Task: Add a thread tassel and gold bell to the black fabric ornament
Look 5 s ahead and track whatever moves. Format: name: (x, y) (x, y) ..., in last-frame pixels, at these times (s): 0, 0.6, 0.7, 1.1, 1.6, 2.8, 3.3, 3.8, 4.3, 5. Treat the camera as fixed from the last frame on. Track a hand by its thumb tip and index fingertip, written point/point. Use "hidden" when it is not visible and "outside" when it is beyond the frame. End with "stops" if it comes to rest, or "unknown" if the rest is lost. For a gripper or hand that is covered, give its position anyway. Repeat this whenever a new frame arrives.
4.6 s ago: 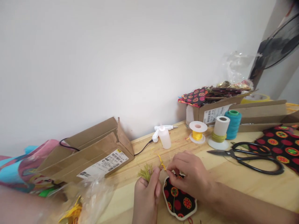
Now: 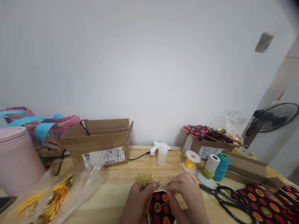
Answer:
olive green thread tassel: (144, 182) (147, 184) (147, 184) (147, 186) (147, 185) (146, 183) (149, 183) (151, 185) stops
thin metal needle: (162, 190) (162, 187) (163, 186) (164, 184) (162, 188) hidden (160, 189) stops
left hand: (160, 181)/(155, 192) (162, 182)/(161, 187) (162, 182)/(161, 187) (161, 184)/(159, 189) (161, 183)/(157, 192) (157, 181)/(159, 191) (157, 185)/(155, 197) (163, 186)/(155, 195) (162, 187)/(153, 196) (160, 189)/(153, 198)
right hand: (169, 188)/(167, 193) (167, 184)/(168, 193) (168, 183)/(168, 193) (169, 181)/(170, 191) (167, 185)/(167, 194) (172, 179)/(173, 188) (166, 187)/(165, 197) (167, 185)/(167, 195) (167, 186)/(167, 196) (171, 182)/(173, 191)

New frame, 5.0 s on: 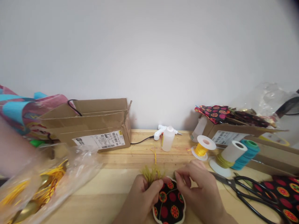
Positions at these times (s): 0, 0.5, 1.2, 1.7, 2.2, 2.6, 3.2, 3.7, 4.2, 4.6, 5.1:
left hand: (163, 179)/(155, 188) (163, 179)/(154, 187) (164, 178)/(157, 189) (165, 180)/(155, 192) (163, 179)/(154, 191) (164, 179)/(154, 194) (165, 177)/(154, 194) (164, 176)/(157, 194) (165, 178)/(154, 197) (165, 177)/(156, 199) (165, 180)/(155, 192)
right hand: (178, 172)/(179, 183) (173, 177)/(173, 189) (174, 179)/(174, 190) (174, 177)/(174, 189) (174, 179)/(173, 190) (174, 178)/(174, 189) (172, 179)/(173, 190) (176, 175)/(177, 186) (174, 177)/(175, 189) (177, 174)/(177, 186) (173, 178)/(172, 188)

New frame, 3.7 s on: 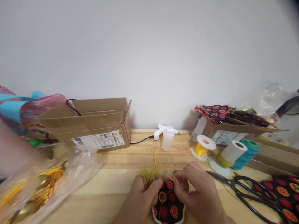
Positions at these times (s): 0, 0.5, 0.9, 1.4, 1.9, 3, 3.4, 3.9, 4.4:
thin metal needle: (171, 177) (166, 181) hidden hidden hidden hidden hidden hidden (167, 182)
left hand: (164, 177)/(156, 194) (164, 178)/(153, 198) (165, 177)/(155, 199) (165, 181)/(154, 192) (167, 182)/(156, 197) (163, 182)/(152, 196) (160, 180)/(150, 194) (159, 178)/(149, 201) (162, 181)/(151, 203)

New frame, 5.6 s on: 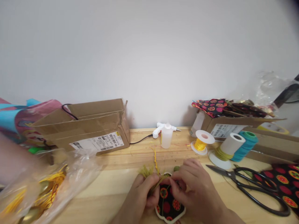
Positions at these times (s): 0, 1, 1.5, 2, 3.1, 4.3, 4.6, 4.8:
left hand: (158, 173)/(152, 201) (162, 178)/(161, 195) (163, 175)/(152, 197) (162, 176)/(155, 197) (162, 175)/(152, 198) (166, 178)/(156, 195) (165, 177)/(155, 194) (165, 177)/(156, 198)

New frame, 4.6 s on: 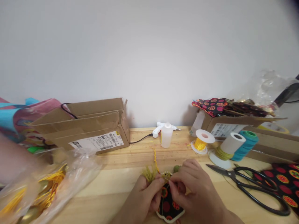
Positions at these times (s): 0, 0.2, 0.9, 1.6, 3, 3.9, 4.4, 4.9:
olive green thread tassel: (151, 175) (151, 175) (149, 174) (146, 174) (167, 182) (148, 195) (200, 173) (152, 172)
left hand: (165, 176)/(155, 193) (164, 176)/(155, 197) (163, 175)/(154, 197) (162, 169)/(170, 167) (160, 165)/(161, 162) (164, 157)/(161, 159) (195, 174)/(190, 171) (144, 152)/(151, 150)
right hand: (177, 174)/(177, 185) (178, 170)/(180, 181) (178, 171)/(179, 183) (165, 187)/(165, 195) (179, 160)/(178, 167) (211, 152)/(198, 158) (213, 151)/(200, 158) (180, 160)/(179, 167)

